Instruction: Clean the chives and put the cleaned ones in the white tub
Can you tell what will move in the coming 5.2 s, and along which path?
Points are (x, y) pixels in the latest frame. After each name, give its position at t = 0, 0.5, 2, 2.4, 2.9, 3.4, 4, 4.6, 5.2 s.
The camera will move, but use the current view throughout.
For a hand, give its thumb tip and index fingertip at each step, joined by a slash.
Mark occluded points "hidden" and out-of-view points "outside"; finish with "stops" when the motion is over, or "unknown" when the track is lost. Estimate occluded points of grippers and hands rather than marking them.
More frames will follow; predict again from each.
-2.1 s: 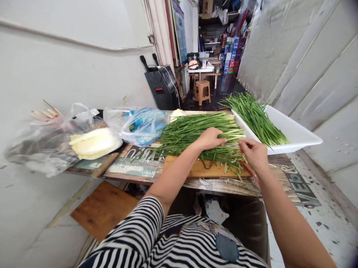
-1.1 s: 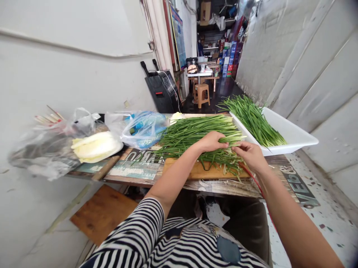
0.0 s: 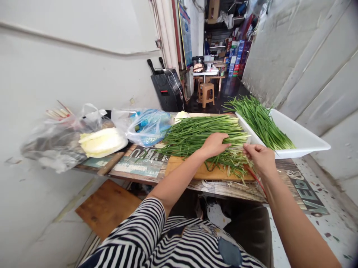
bunch of green chives: (209, 142) (203, 136) (209, 142) (205, 140) (205, 138) (203, 135) (207, 138) stops
left hand: (231, 144)/(228, 143) (224, 129)/(223, 133) (230, 148)/(227, 151) (227, 143)/(224, 144) (226, 138)/(224, 143) (223, 131)/(221, 133) (228, 138)/(223, 144) (231, 144)/(229, 147) (230, 138)/(227, 140)
right hand: (243, 143)/(245, 150) (241, 139)/(240, 139) (243, 139)/(241, 141) (235, 143)/(235, 145) (239, 143)/(241, 152) (239, 136)/(236, 138) (245, 142)/(243, 136) (235, 144)/(235, 143) (249, 133)/(243, 140)

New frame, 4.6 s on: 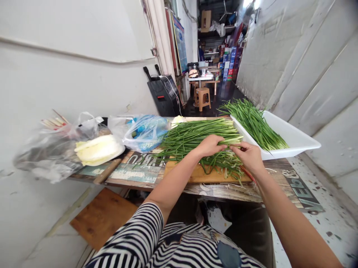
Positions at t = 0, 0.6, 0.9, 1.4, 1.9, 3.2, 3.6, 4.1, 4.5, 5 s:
bunch of green chives: (205, 144) (204, 142) (204, 143) (202, 139) (204, 140) (201, 140) (199, 138) (203, 143) stops
left hand: (227, 147)/(225, 149) (226, 141)/(223, 143) (226, 141)/(223, 145) (221, 133)/(221, 131) (223, 137)/(222, 140) (221, 138)/(219, 142) (220, 136)/(218, 136) (224, 148)/(223, 147) (221, 146)/(219, 148) (219, 150)/(215, 152)
right hand: (230, 146)/(230, 145) (243, 135)/(238, 142) (234, 141)/(232, 142) (234, 135)/(233, 137) (229, 142)/(229, 144) (230, 139)/(228, 142) (231, 142)/(230, 143) (226, 148)/(228, 149) (240, 143)/(237, 140) (228, 152)/(230, 155)

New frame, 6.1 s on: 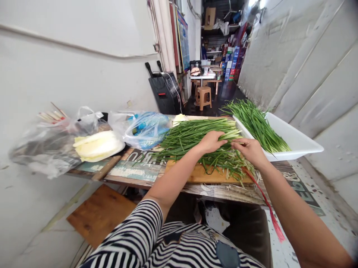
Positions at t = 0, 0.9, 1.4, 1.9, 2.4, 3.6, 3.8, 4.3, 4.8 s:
bunch of green chives: (206, 140) (197, 133) (207, 139) (208, 140) (206, 137) (309, 100) (281, 130) (283, 125) (267, 125)
left hand: (226, 141)/(226, 140) (213, 122)/(214, 124) (229, 141)/(226, 143) (228, 145)/(225, 147) (227, 137)/(223, 140) (304, 113)/(310, 116) (282, 141)/(287, 142) (275, 143)/(297, 135) (211, 156)/(212, 150)
right hand: (231, 143)/(230, 144) (242, 145)/(240, 149) (233, 143)/(231, 144) (238, 141)/(237, 145) (241, 138)/(239, 141) (265, 183)/(262, 176) (279, 187)/(277, 180) (277, 188)/(274, 181) (251, 188)/(246, 183)

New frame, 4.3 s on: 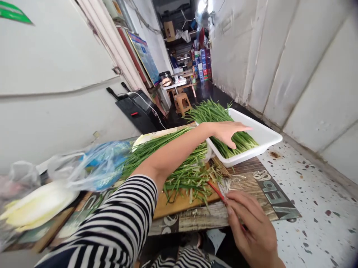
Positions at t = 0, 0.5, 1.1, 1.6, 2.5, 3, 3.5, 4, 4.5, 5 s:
bunch of green chives: (223, 129) (203, 135) hidden hidden hidden hidden hidden hidden hidden hidden
small bunch of green chives: hidden hidden (158, 180) (161, 178) (157, 173) (156, 176) (162, 184) (164, 178) (155, 179) (145, 174)
left hand: (233, 145)/(251, 129) (168, 180)/(171, 171) (160, 181)/(162, 178) (177, 170)/(182, 168) (171, 169)/(173, 168) (171, 168)/(173, 169) (180, 181)/(179, 179) (178, 172)/(180, 173) (168, 173)/(169, 175) (156, 160)/(161, 163)
right hand: (231, 209)/(223, 203) (203, 217)/(194, 213) (194, 166)/(196, 167) (187, 168)/(190, 167) (180, 171)/(190, 175) (176, 171)/(179, 170) (192, 164)/(195, 165) (195, 172)/(197, 172) (190, 164)/(191, 165) (198, 152)/(199, 155)

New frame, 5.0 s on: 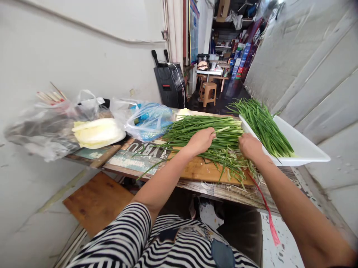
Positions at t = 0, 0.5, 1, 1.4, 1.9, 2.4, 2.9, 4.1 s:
small bunch of green chives: (198, 141) (205, 141) (207, 141) (211, 144) (208, 144) (208, 144) (207, 138) (201, 136)
left hand: (214, 134)/(214, 138) (229, 141)/(225, 145) (231, 144)/(226, 146) (238, 151)/(229, 155) (231, 151)/(223, 155) (231, 153)/(224, 156) (231, 138)/(225, 143) (224, 132)/(223, 131)
right hand: (241, 143)/(240, 145) (240, 146)/(241, 144) (239, 151)/(240, 148) (238, 147)/(241, 148) (239, 150)/(238, 148) (244, 146)/(245, 151) (245, 150)/(243, 147) (228, 143)/(227, 143)

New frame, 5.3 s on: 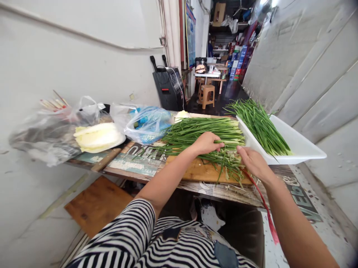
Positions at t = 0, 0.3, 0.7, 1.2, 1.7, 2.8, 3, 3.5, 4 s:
left hand: (224, 145)/(219, 151) (223, 145)/(217, 151) (221, 134)/(218, 142) (219, 135)/(218, 136) (229, 143)/(227, 146) (230, 144)/(226, 148) (230, 146)/(223, 150) (228, 144)/(221, 147) (227, 145)/(220, 149)
right hand: (236, 146)/(235, 153) (240, 138)/(236, 143) (240, 143)/(238, 145) (234, 146)/(238, 149) (239, 143)/(237, 145) (239, 148)/(237, 150) (235, 148)/(235, 149) (239, 146)/(239, 148) (237, 146)/(237, 144)

